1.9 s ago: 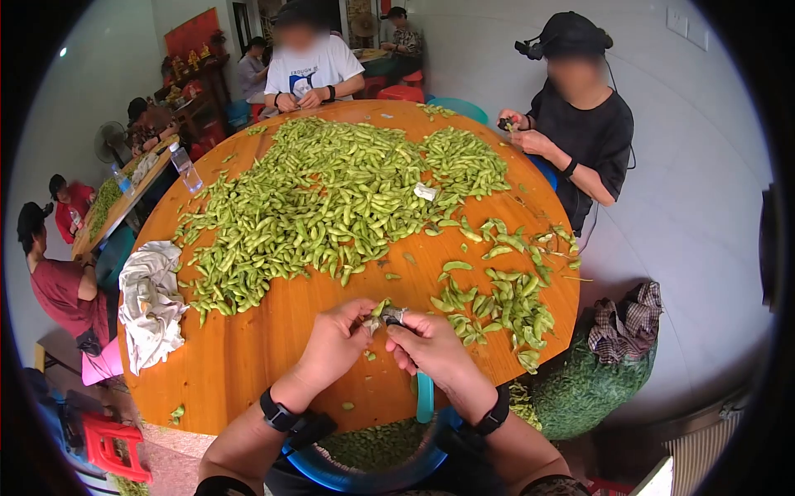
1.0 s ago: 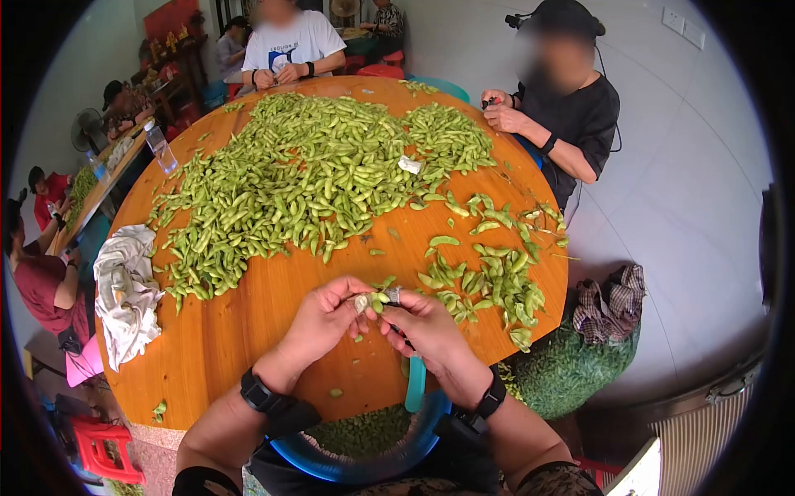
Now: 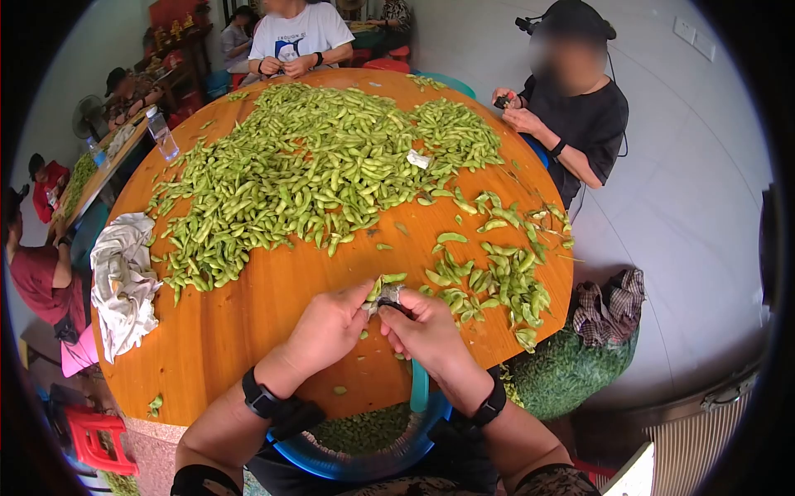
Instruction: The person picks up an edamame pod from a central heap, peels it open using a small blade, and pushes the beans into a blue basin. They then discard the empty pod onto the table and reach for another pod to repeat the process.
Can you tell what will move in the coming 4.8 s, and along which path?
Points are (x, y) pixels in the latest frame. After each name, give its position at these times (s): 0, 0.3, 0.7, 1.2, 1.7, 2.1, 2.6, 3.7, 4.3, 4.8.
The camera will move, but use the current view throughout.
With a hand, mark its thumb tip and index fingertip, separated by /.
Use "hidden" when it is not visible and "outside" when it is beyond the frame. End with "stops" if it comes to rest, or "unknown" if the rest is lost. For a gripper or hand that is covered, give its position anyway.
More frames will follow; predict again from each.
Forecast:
small knife with teal handle: (414, 346) (419, 345) (418, 346) (411, 334) (416, 343) (413, 345) (418, 341) (412, 338) (410, 328) (396, 337)
green edamame pod: (375, 291) (376, 291) (369, 296) (371, 308) (374, 291) (371, 293) (370, 287) (370, 286) (363, 279) (352, 293)
left hand: (364, 313)/(376, 285) (369, 299)/(384, 291) (361, 306)/(371, 289) (361, 302)/(369, 291) (366, 308)/(382, 279) (363, 302)/(376, 283) (364, 300)/(375, 271) (360, 295)/(376, 278) (358, 283)/(368, 280) (342, 286)/(354, 281)
right hand: (382, 310)/(380, 317) (384, 308)/(380, 315) (382, 315)/(378, 317) (390, 328)/(390, 322) (391, 303)/(388, 314) (386, 307)/(381, 318) (391, 297)/(381, 303) (384, 296)/(374, 294) (377, 289)/(368, 289) (364, 298)/(356, 300)

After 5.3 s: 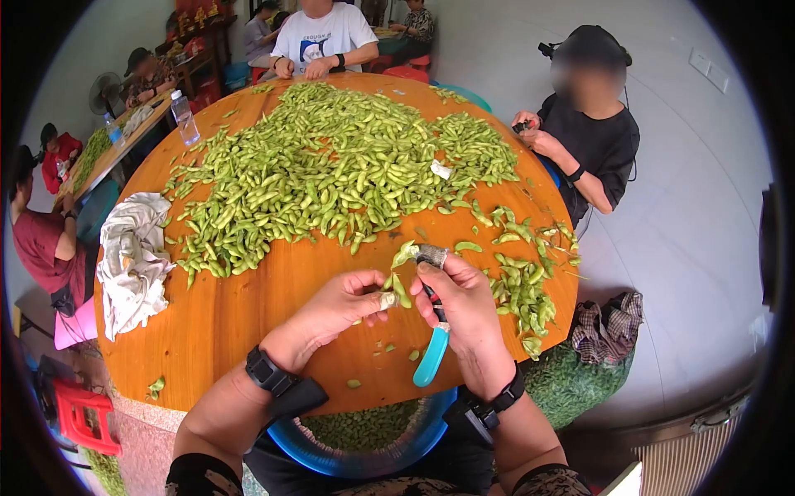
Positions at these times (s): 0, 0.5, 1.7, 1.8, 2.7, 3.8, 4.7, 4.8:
small knife with teal handle: (440, 315) (441, 318) (431, 337) (429, 338) (428, 338) (423, 342) (430, 321) (433, 323)
left hand: (391, 296)/(395, 290) (385, 285)/(391, 268) (381, 301)/(396, 271) (382, 300)/(398, 273) (379, 290)/(395, 282) (379, 300)/(387, 278) (381, 295)/(393, 269) (380, 295)/(397, 269)
right hand: (423, 266)/(415, 269) (426, 270)/(417, 269) (404, 302)/(396, 303) (404, 302)/(395, 302) (402, 297)/(394, 301) (395, 307)/(387, 300) (406, 303)/(399, 294) (402, 299)/(397, 299)

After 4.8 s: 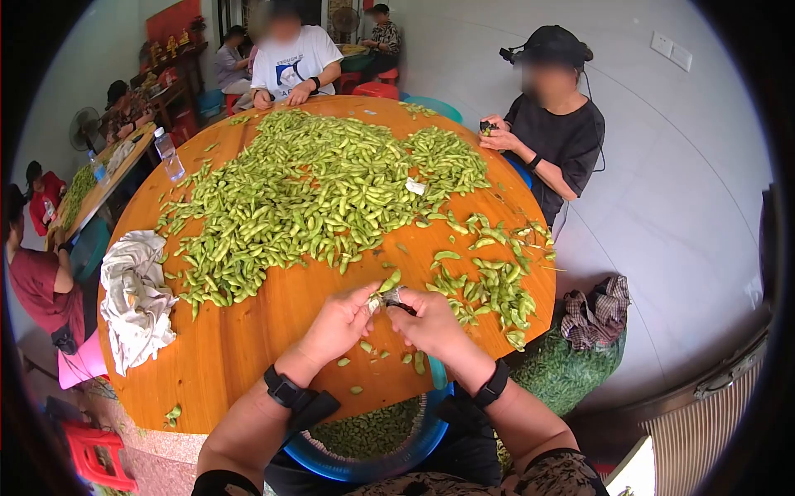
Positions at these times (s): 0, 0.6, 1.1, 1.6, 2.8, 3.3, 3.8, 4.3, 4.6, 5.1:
small knife with teal handle: (420, 327) (417, 335) (416, 337) (471, 314) (508, 351) (448, 337) (420, 355) (412, 353) stops
green edamame pod: (385, 286) (374, 284) (369, 290) (441, 281) hidden hidden hidden hidden hidden hidden
green edamame pod: hidden hidden hidden hidden hidden (371, 281) (382, 314) (378, 314) stops
left hand: (371, 307)/(383, 284) (369, 305)/(381, 300) (360, 307)/(373, 312) (359, 304)/(368, 300) (367, 351)/(364, 341) (359, 296)/(365, 279) (371, 329)/(384, 299) (367, 329)/(375, 305) (366, 329)/(376, 304) (363, 320)/(378, 304)
right hand: (391, 309)/(386, 310) (387, 310)/(379, 310) (386, 308)/(378, 308) (445, 293)/(445, 289) (500, 346)/(504, 347) (425, 324)/(420, 327) (392, 327)/(391, 338) (385, 323)/(381, 328) (385, 324)/(382, 331) (387, 316)/(381, 319)

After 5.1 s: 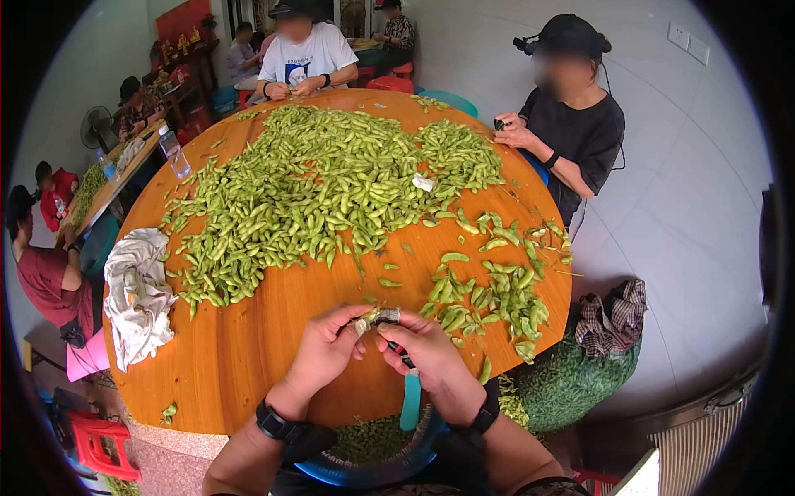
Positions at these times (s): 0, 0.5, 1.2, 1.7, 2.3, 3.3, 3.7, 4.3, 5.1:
small knife with teal handle: (409, 365) (412, 359) (406, 364) (407, 369) (460, 376) (463, 391) (453, 385) (452, 372) (432, 376)
green edamame pod: (371, 316) (372, 314) (359, 319) (368, 323) (417, 338) hidden hidden hidden hidden
green edamame pod: hidden hidden hidden hidden hidden (427, 341) (421, 336) (409, 326) (392, 325)
left hand: (358, 327)/(374, 310) (362, 334)/(372, 304) (348, 319)/(366, 307) (358, 326)/(368, 316) (351, 355)/(357, 344) (416, 361)/(426, 335) (413, 358)/(416, 330) (397, 335)/(413, 323) (383, 328)/(389, 319)
right hand: (384, 324)/(377, 327) (383, 326)/(376, 329) (377, 327)/(369, 331) (377, 337)/(370, 337) (434, 346)/(428, 351) (440, 358)/(435, 368) (429, 353)/(426, 366) (426, 332)/(419, 341) (405, 342)/(400, 347)

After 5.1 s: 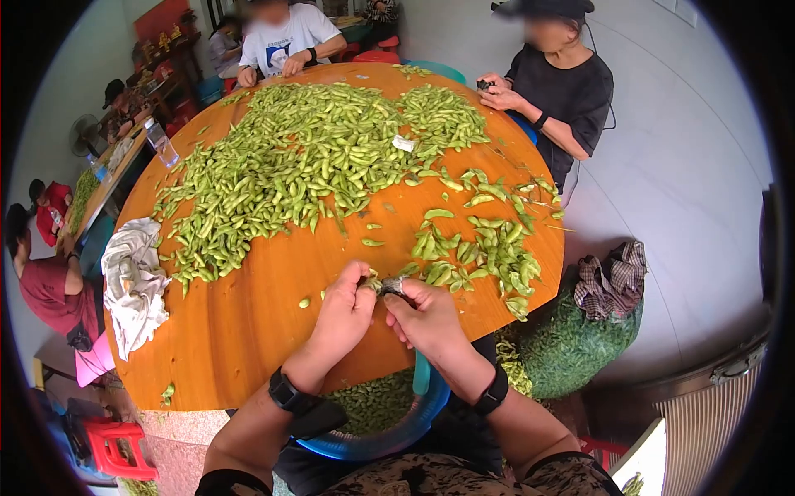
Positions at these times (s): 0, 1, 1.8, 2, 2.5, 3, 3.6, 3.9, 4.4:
small knife with teal handle: (417, 334) (398, 330) (478, 308) (460, 299) (424, 331) (426, 334) (425, 334) (434, 314) (430, 343)
green edamame pod: (374, 283) (363, 279) (438, 277) hidden hidden hidden hidden hidden hidden
green edamame pod: hidden hidden hidden (379, 263) (377, 302) (382, 306) (380, 306) (399, 292) hidden
left hand: (365, 286)/(371, 277) (359, 283)/(369, 279) (358, 254)/(364, 241) (375, 270)/(378, 258) (379, 312)/(382, 292) (378, 318)/(382, 292) (380, 316)/(378, 298) (365, 326)/(360, 311) (335, 331)/(313, 285)
right hand: (387, 299)/(382, 305) (375, 296)/(367, 294) (456, 278)/(446, 273) (436, 282)/(433, 275) (394, 312)/(390, 316) (393, 318)/(394, 326) (390, 314)/(382, 314) (408, 302)/(403, 299) (414, 355)/(416, 327)

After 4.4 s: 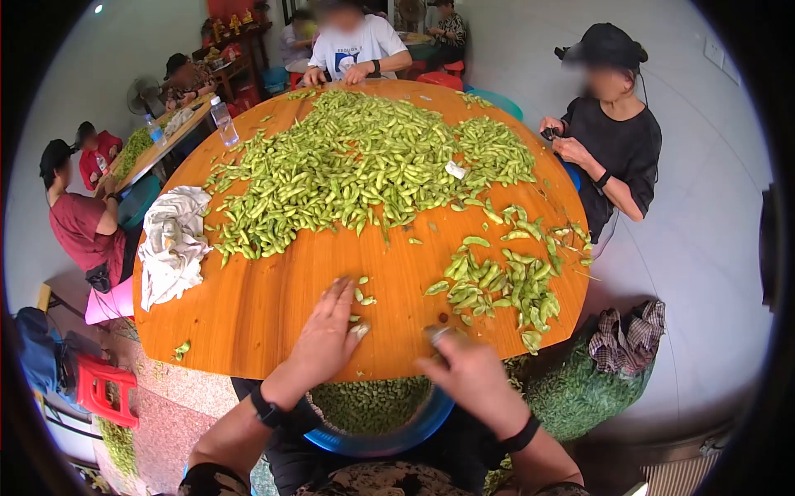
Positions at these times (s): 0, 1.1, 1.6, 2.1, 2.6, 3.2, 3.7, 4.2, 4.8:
small knife with teal handle: (445, 355) (433, 329) (423, 332) (428, 335) (439, 331) (507, 331) (485, 318) (463, 326) (437, 345)
green edamame pod: hidden hidden hidden hidden hidden hidden hidden (418, 265) (412, 291)
left hand: (361, 328)/(350, 282) (393, 294)/(406, 277) (387, 295)/(396, 280) (386, 285)/(400, 279) (382, 299)/(396, 291) (387, 229)/(384, 221) (383, 250)/(382, 243) (412, 275)/(416, 269) (401, 310)/(416, 283)
right hand: (428, 363)/(435, 338) (411, 299)/(404, 300) (402, 299)/(397, 301) (409, 296)/(402, 296) (419, 302)/(411, 293) (498, 301)/(494, 306) (471, 296)/(471, 293) (443, 298)/(436, 302) (422, 307)/(415, 316)

